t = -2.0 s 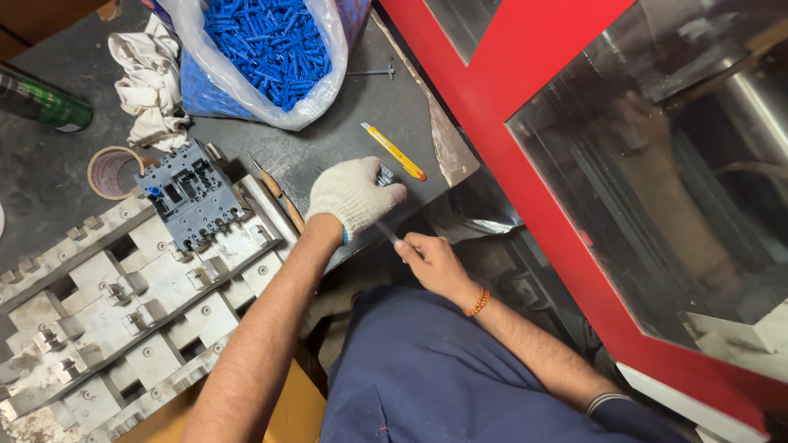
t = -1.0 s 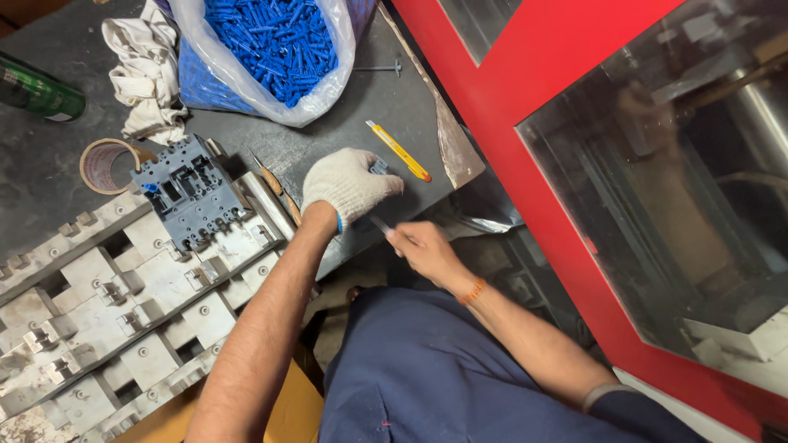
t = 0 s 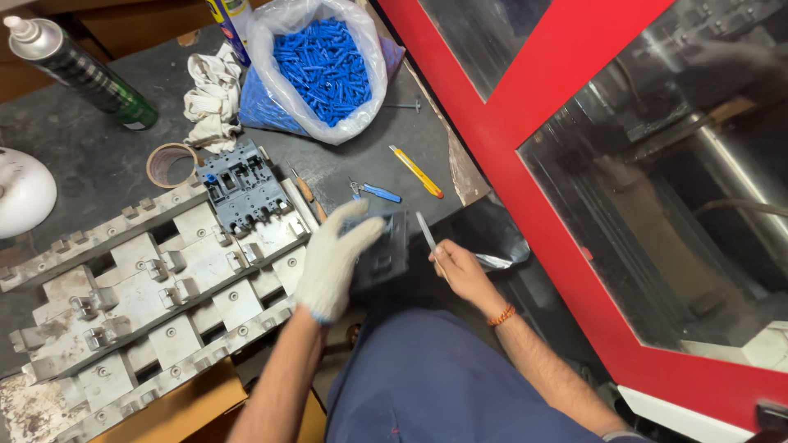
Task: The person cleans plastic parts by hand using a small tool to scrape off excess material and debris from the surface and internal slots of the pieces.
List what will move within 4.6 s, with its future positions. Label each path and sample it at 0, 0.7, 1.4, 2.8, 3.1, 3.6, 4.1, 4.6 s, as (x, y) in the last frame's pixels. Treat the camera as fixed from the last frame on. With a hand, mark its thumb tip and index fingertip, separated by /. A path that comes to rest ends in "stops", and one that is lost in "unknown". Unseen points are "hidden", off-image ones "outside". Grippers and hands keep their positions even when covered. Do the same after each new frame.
gray plastic breaker housing: (379, 250) (324, 284) (265, 305) hidden hidden hidden (176, 412) (257, 408)
yellow utility knife: (417, 171) (403, 167) (307, 238) (236, 342) (230, 348) (229, 360) (244, 316) (232, 390)
flat file with wooden handle: (428, 236) (393, 202) stops
left hand: (375, 225)/(367, 207) (293, 299)/(281, 263) (200, 348)/(231, 300) unknown
right hand: (435, 247)/(433, 262) (406, 173)/(415, 171) (315, 246)/(319, 257) (256, 337)/(255, 325) (255, 337)/(251, 328) (264, 351)/(249, 346) (273, 304)/(251, 304) (289, 347)/(242, 366)

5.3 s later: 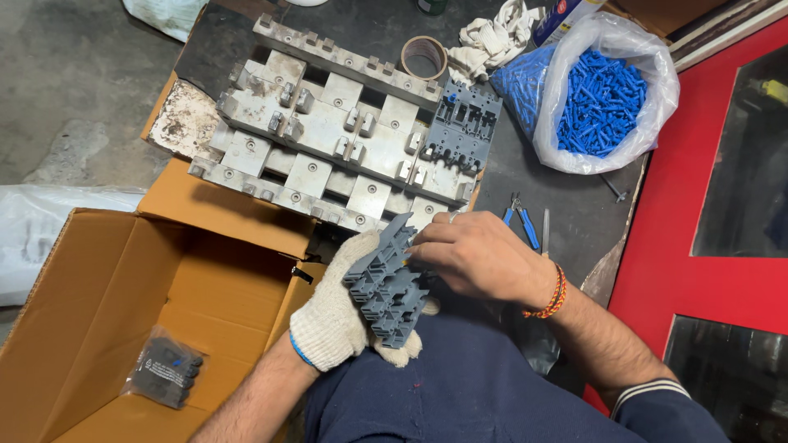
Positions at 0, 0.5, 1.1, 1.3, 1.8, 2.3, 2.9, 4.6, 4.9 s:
gray plastic breaker housing: (388, 282) (373, 263) (347, 248) (351, 257) (355, 265) (346, 258) (362, 233) (361, 225) (363, 226)
yellow utility knife: (411, 262) (428, 234) (393, 261) (393, 262) (398, 270) (402, 260) (452, 267) (435, 229) (436, 234)
left hand: (360, 236)/(405, 249) (330, 222)/(407, 240) (386, 312)/(385, 264) (378, 317)/(377, 267) (388, 328)/(375, 266) (389, 314)/(371, 259) (340, 249)/(364, 199) (355, 245)/(354, 215) (354, 249)/(354, 217)
right hand: (439, 271)/(413, 253) (443, 246)/(435, 230) (408, 279)/(409, 264) (403, 280)/(407, 267) (410, 286)/(410, 274) (415, 281)/(418, 266) (423, 246)/(417, 217) (433, 235)/(427, 226) (432, 240)/(426, 232)

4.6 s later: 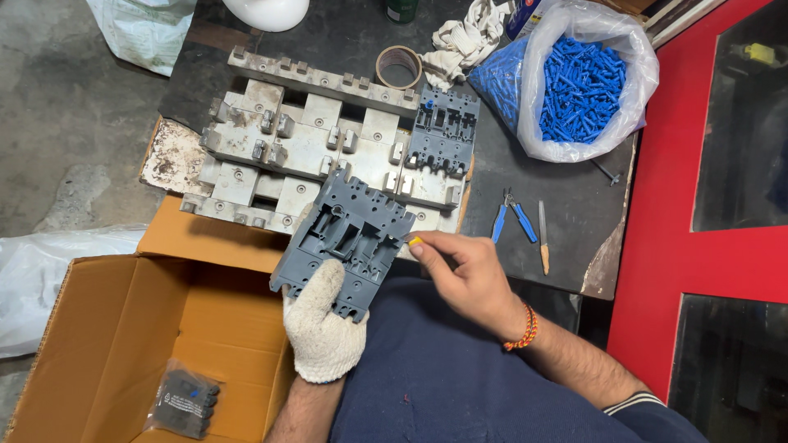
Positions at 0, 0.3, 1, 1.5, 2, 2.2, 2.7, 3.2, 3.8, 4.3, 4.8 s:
gray plastic breaker housing: (343, 245) (346, 246) (342, 242) (345, 242) (346, 244) (359, 243) (443, 284) (431, 238) (423, 227) (420, 226) (418, 223)
yellow utility knife: (415, 242) (417, 247) (422, 309) (434, 242) (526, 210) (560, 200) (558, 222) stops
left hand: (339, 266)/(336, 236) (339, 270)/(336, 237) (327, 264)/(323, 230) (324, 266)/(322, 234) (305, 262)/(309, 228) (318, 258)/(325, 232) (430, 312)/(429, 282) (376, 238)/(388, 200) (375, 226)/(379, 198) (373, 226)/(379, 201) (362, 226)/(368, 194)
right hand: (416, 247)/(411, 238) (417, 252)/(411, 244) (426, 297)/(425, 289) (408, 248)/(406, 256) (509, 218)/(524, 197) (541, 216)/(561, 194) (480, 284)/(472, 218) (471, 219)/(450, 226) (465, 211)/(439, 217) (471, 209)/(444, 218) (472, 209)/(445, 218)

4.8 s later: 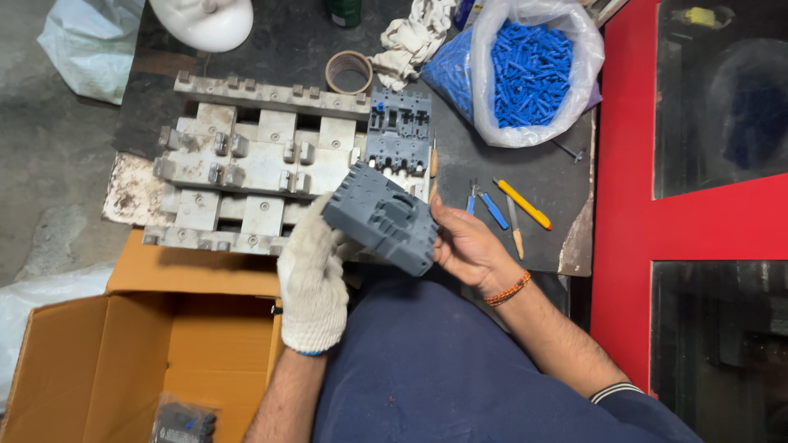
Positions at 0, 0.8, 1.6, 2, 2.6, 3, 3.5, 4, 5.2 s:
gray plastic breaker housing: (382, 219) (362, 241) (340, 241) (350, 243) (336, 222) (338, 225) (342, 241) (329, 237) (324, 247)
small blue plastic pin: hidden hidden (386, 235) (391, 244) (383, 225) (383, 228) (383, 239) (369, 232) (369, 244)
wooden-handled pick tool: (433, 191) (433, 191) (433, 191) (433, 191) (433, 191) (433, 191) (433, 191) (452, 227) (388, 249)
left hand: (321, 230)/(326, 197) (360, 257)/(367, 234) (331, 247)/(330, 216) (348, 251)/(354, 230) (312, 234)/(325, 205) (314, 234)/(326, 206) (322, 248)/(329, 217) (311, 247)/(312, 221) (339, 271)/(337, 240)
right hand: (436, 199)/(412, 211) (500, 74)/(509, 62) (399, 232)/(398, 225) (398, 252)/(396, 240) (456, 220)/(459, 215) (460, 220)/(477, 214) (450, 212)/(456, 189) (447, 220)/(459, 216) (407, 264)/(402, 247)

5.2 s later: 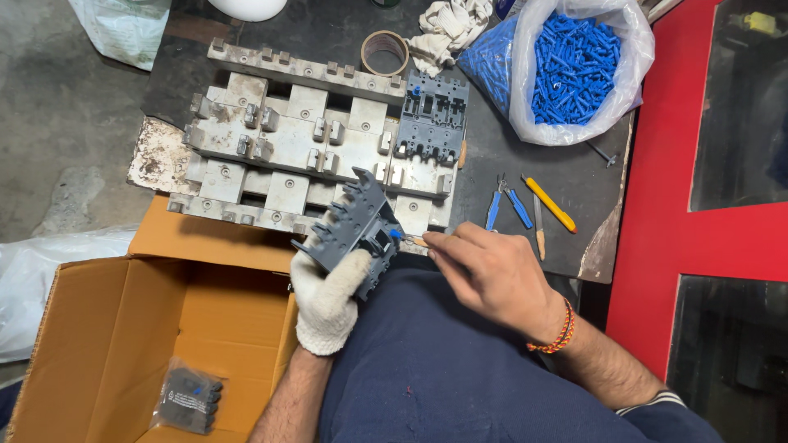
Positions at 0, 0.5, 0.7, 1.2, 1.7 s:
gray plastic breaker housing: (350, 234) (398, 258) (365, 232) (367, 210) (444, 208)
small blue plastic pin: (395, 234) (397, 226) (397, 223) (400, 217) (479, 186)
wooden-handled pick tool: (419, 241) (432, 250) (445, 249) (461, 187) hidden
left hand: (363, 259)/(362, 227) (397, 280)/(397, 226) (382, 260)/(368, 211) (387, 215)/(376, 204) (425, 245)/(407, 205)
right hand: (434, 258)/(430, 239) (444, 247)/(428, 268) (461, 239)/(441, 248) (461, 214)/(471, 185) (494, 198)/(465, 198)

